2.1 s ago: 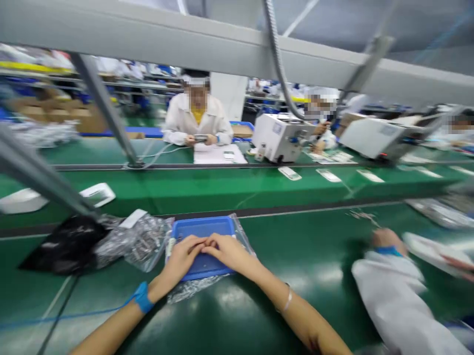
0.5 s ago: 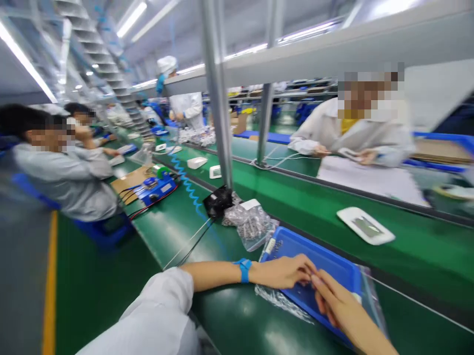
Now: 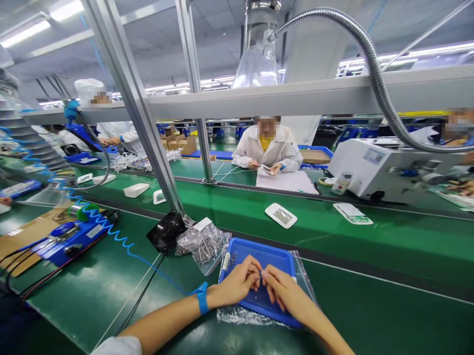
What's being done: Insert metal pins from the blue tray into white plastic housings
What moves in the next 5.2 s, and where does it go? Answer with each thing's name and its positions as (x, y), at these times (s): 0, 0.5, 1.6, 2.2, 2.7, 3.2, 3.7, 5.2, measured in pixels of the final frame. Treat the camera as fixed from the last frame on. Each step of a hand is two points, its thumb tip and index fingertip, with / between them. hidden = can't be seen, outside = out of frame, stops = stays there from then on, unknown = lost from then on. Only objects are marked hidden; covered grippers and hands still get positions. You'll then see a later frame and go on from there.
left hand: (261, 275)/(260, 274) (253, 267)/(255, 265) (247, 273)/(250, 270) (242, 273)/(240, 267) (260, 287)/(260, 282) (266, 307)/(266, 303) (262, 287)/(266, 284) outside
right hand: (260, 269)/(264, 286) (273, 263)/(274, 275) (279, 309)/(279, 310) (281, 306)/(280, 302) (279, 299)/(277, 292) (267, 305)/(268, 307) (282, 299)/(279, 301) unknown

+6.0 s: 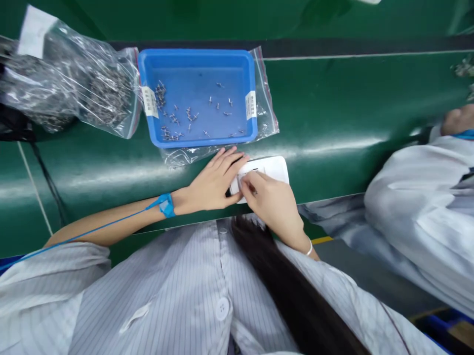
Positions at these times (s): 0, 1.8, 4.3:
white plastic housing: (263, 175) (248, 182) outside
yellow-handled hand tool: hidden (254, 186) (240, 88)
left hand: (244, 190)/(250, 156) (249, 180)/(250, 165) outside
right hand: (246, 181)/(247, 185) (319, 168)/(255, 176) (178, 90)/(169, 89)

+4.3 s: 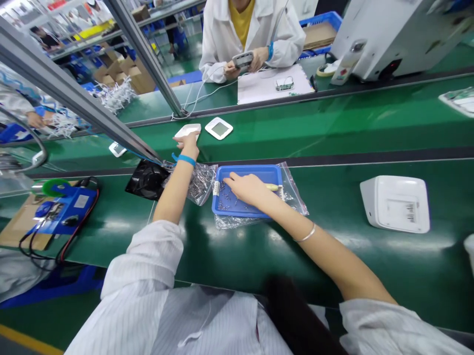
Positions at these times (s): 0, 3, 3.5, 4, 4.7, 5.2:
white plastic housing: (187, 132) (133, 126) stops
left hand: (198, 130)/(183, 128) (261, 219)/(265, 222) unknown

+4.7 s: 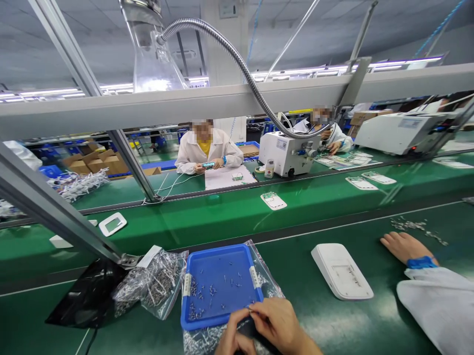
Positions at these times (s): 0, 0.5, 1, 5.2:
white plastic housing: (341, 270) (341, 270) (341, 270) outside
right hand: (256, 315)/(252, 312) (255, 324)/(247, 315) (247, 326)/(240, 319) unknown

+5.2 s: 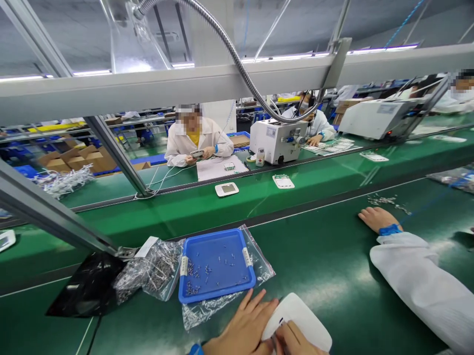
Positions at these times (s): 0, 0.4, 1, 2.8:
white plastic housing: (298, 321) (295, 322) (297, 330) (293, 347)
yellow-handled hand tool: hidden hidden outside (293, 338)
left hand: (271, 345)/(279, 303) (276, 349)/(281, 302) (276, 350)/(279, 306) (283, 340)/(290, 315)

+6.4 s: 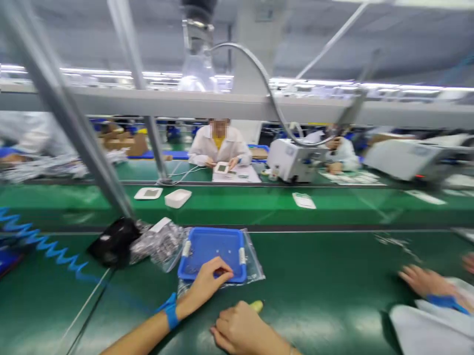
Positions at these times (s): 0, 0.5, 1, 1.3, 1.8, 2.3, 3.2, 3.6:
yellow-handled hand tool: (256, 307) (265, 288) (266, 282) (273, 278) (272, 276) (274, 281) hidden hidden
left hand: (234, 272)/(233, 276) (226, 279)/(224, 276) (227, 278)/(224, 270) (229, 276)/(223, 265) (230, 262)/(222, 249) (224, 255)/(221, 239) (232, 320)/(244, 320) outside/(251, 349)
right hand: (214, 335)/(224, 334) (223, 290)/(225, 276) (226, 283)/(230, 274) (234, 276)/(233, 269) (239, 273)/(239, 271) (244, 275)/(242, 277) (257, 284)/(263, 283) (309, 284)/(318, 289)

